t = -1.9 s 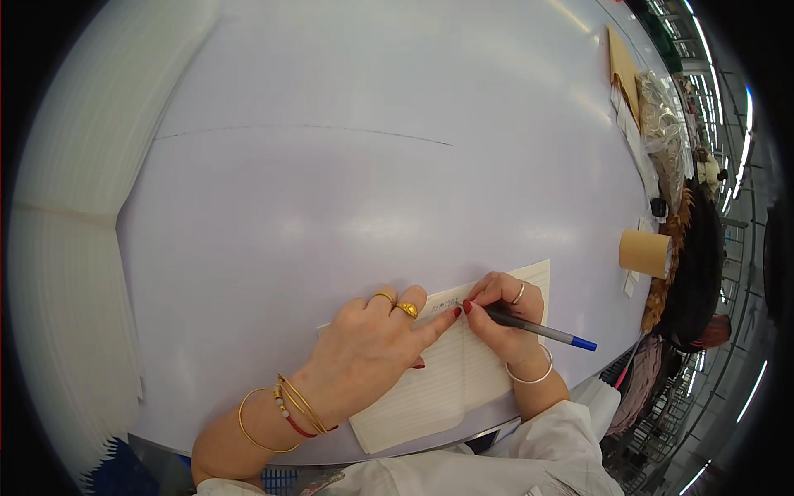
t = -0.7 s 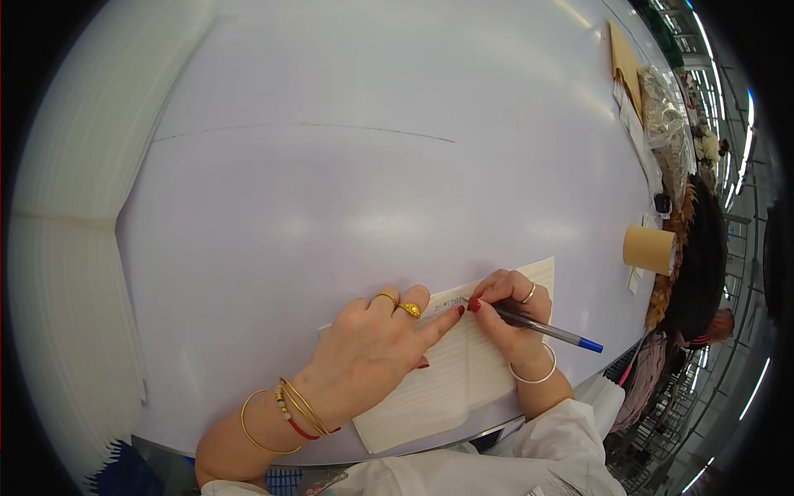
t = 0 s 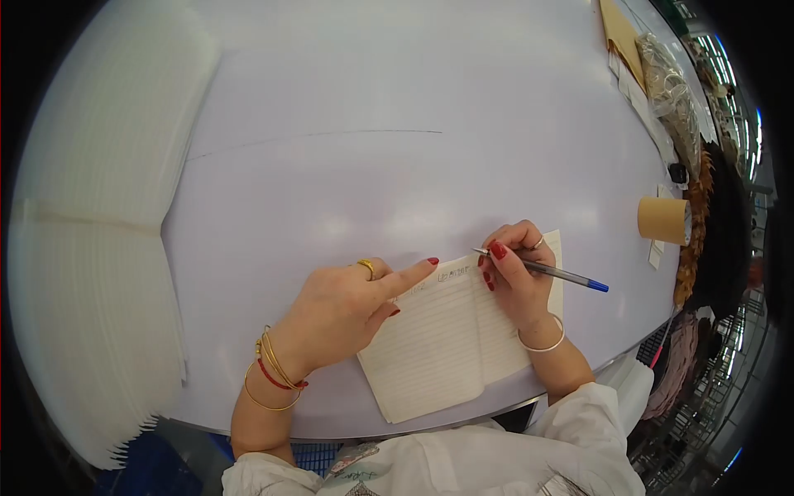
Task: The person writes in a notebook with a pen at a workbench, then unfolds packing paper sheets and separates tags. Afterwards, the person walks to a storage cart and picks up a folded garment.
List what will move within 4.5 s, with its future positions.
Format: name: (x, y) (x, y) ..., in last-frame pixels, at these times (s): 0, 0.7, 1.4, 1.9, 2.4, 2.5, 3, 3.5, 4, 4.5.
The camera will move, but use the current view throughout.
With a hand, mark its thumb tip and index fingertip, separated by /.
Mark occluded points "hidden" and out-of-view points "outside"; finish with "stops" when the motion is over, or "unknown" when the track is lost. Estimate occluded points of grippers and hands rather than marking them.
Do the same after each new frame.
lined notebook with illustrated cover: (469, 332) (483, 331) (469, 323) (481, 328) (444, 319) (444, 319) (444, 319) (444, 319) (491, 308) (495, 292)
gray pen with blue end: (541, 268) hidden hidden hidden (481, 276) (481, 276) (481, 276) (481, 276) (481, 276) (547, 332)
rubber-banded bundle of white tags: (658, 246) (658, 246) (658, 246) (658, 246) (670, 219) (681, 244) (650, 299) (633, 294) (625, 306) (625, 306)
left hand: (388, 307)/(424, 275) (519, 401)/(538, 364) (478, 413)/(506, 379) (448, 406)/(464, 356) (454, 372)/(486, 333) (486, 365)/(512, 326) (554, 347)/(573, 306) (513, 348)/(541, 315) (518, 392)/(547, 356) (526, 378)/(547, 349)
right hand: (485, 263)/(497, 248) (572, 347)/(590, 324) (534, 392)/(555, 365) (625, 346)/(637, 334) (661, 248)/(666, 243) (674, 264)/(674, 257) (657, 320)/(663, 307) (647, 288)/(648, 282) (595, 345)/(601, 331) (614, 332)/(627, 338)

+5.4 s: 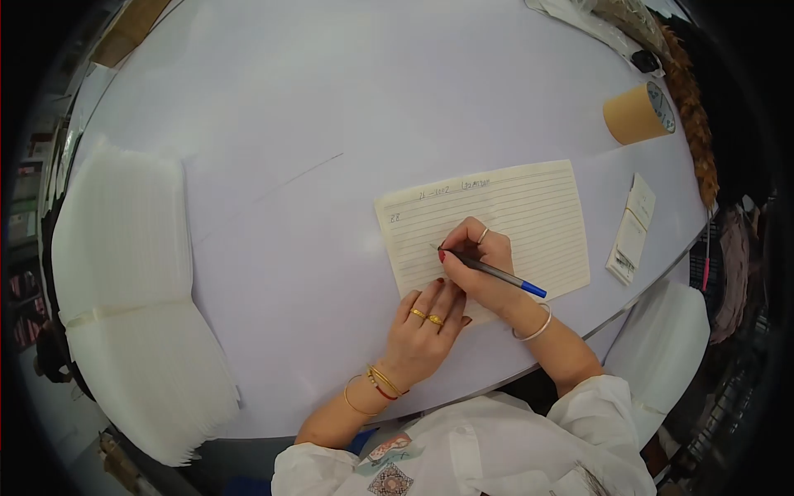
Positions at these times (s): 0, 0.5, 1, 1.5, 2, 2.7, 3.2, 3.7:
gray pen with blue end: (491, 272) (508, 275) (503, 281) (437, 282) (427, 273) (466, 287) (508, 273) (457, 274)
left hand: (463, 316)/(464, 292) (424, 301)/(428, 273) (425, 299)/(429, 272) (421, 305)/(433, 274) (432, 303)/(438, 270) (429, 305)/(438, 275) (424, 302)/(429, 273) (426, 307)/(440, 278)
right hand: (442, 254)/(447, 250) (442, 251)/(448, 248) (439, 250)/(448, 251) (451, 245)/(464, 251) (452, 244)/(462, 250) (453, 243)/(464, 249) (451, 243)/(461, 250) (460, 239)/(472, 249)

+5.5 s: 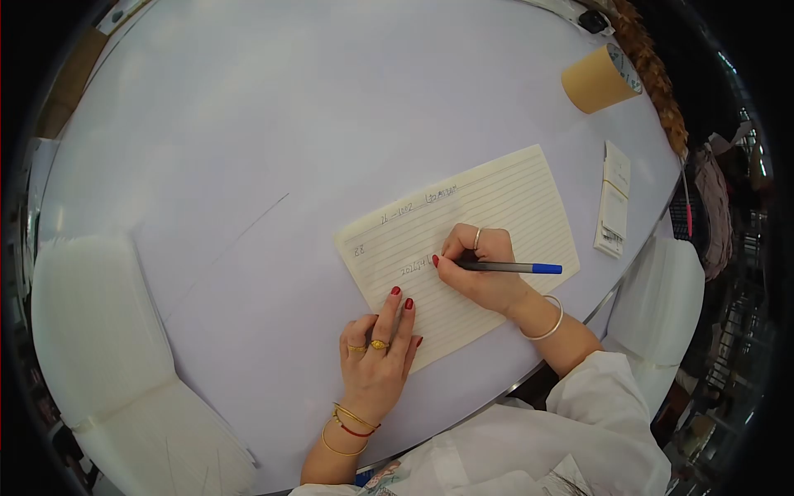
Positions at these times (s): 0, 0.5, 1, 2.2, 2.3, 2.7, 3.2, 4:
gray pen with blue end: (499, 267) (497, 272) (493, 268) (491, 263) (498, 264) (502, 262) (509, 271) (455, 301)
right hand: (441, 263)/(450, 267) (434, 270)/(443, 273) (431, 265)/(446, 270) (450, 258)/(464, 260) (449, 256)/(462, 262) (438, 257)/(452, 263) (447, 260)/(455, 264) (396, 302)/(405, 305)

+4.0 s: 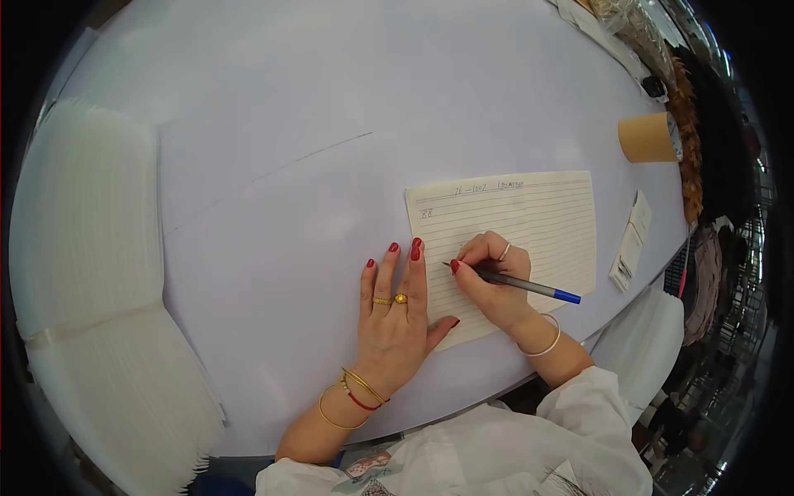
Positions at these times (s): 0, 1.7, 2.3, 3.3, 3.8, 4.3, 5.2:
lined notebook with illustrated cover: (506, 254) (506, 254) (506, 254) (506, 254) (501, 263) (481, 260) (344, 390)
gray pen with blue end: (515, 283) (507, 289) (511, 288) (532, 253) hidden hidden hidden
right hand: (455, 271)/(466, 276) (450, 276)/(459, 279) (453, 274)/(461, 277) (543, 239)/(546, 220) (574, 282)/(569, 249) (621, 271)/(653, 236) (393, 427)/(357, 435)

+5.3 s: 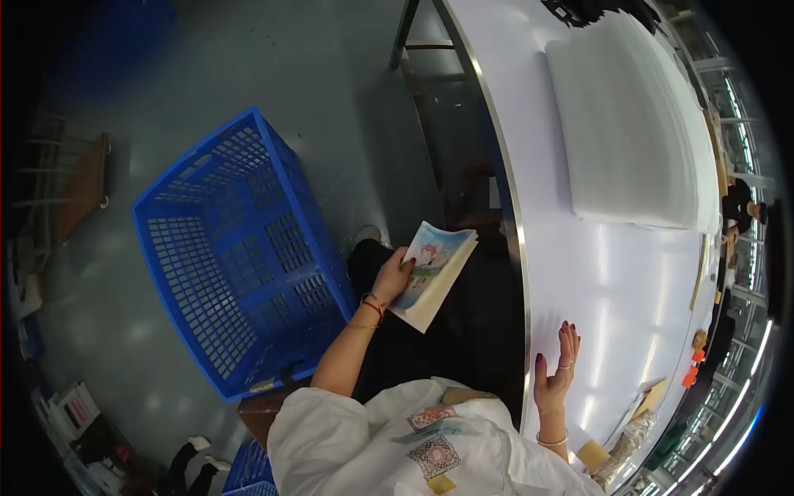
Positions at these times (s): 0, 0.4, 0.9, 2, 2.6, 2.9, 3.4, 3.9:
lined notebook with illustrated cover: (433, 273) (477, 244) hidden hidden hidden hidden hidden hidden
left hand: (407, 259)/(410, 251) (457, 214)/(465, 210) (576, 217)/(587, 210) (488, 321)/(490, 311) outside unknown
right hand: (542, 355)/(560, 328) (519, 309)/(545, 279) (530, 309)/(557, 278) (576, 350)/(599, 333) outside outside outside outside

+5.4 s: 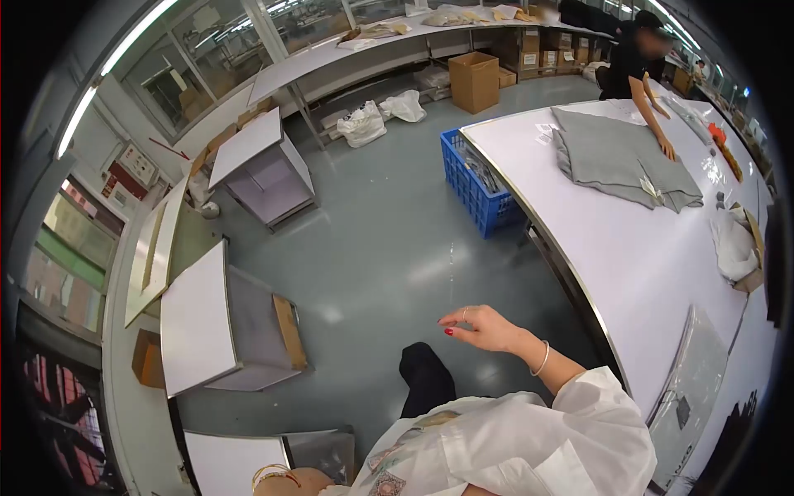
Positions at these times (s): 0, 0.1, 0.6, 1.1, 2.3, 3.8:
left hand: outside (172, 402)/(209, 408) (338, 70)/(345, 73) (381, 33)/(385, 31) (525, 16)/(526, 16) (540, 17)/(539, 18)
right hand: (457, 339)/(448, 332) (441, 266)/(436, 261) (422, 117)/(422, 121) (451, 101)/(454, 105) (555, 67)/(555, 69) (541, 20)/(540, 20)

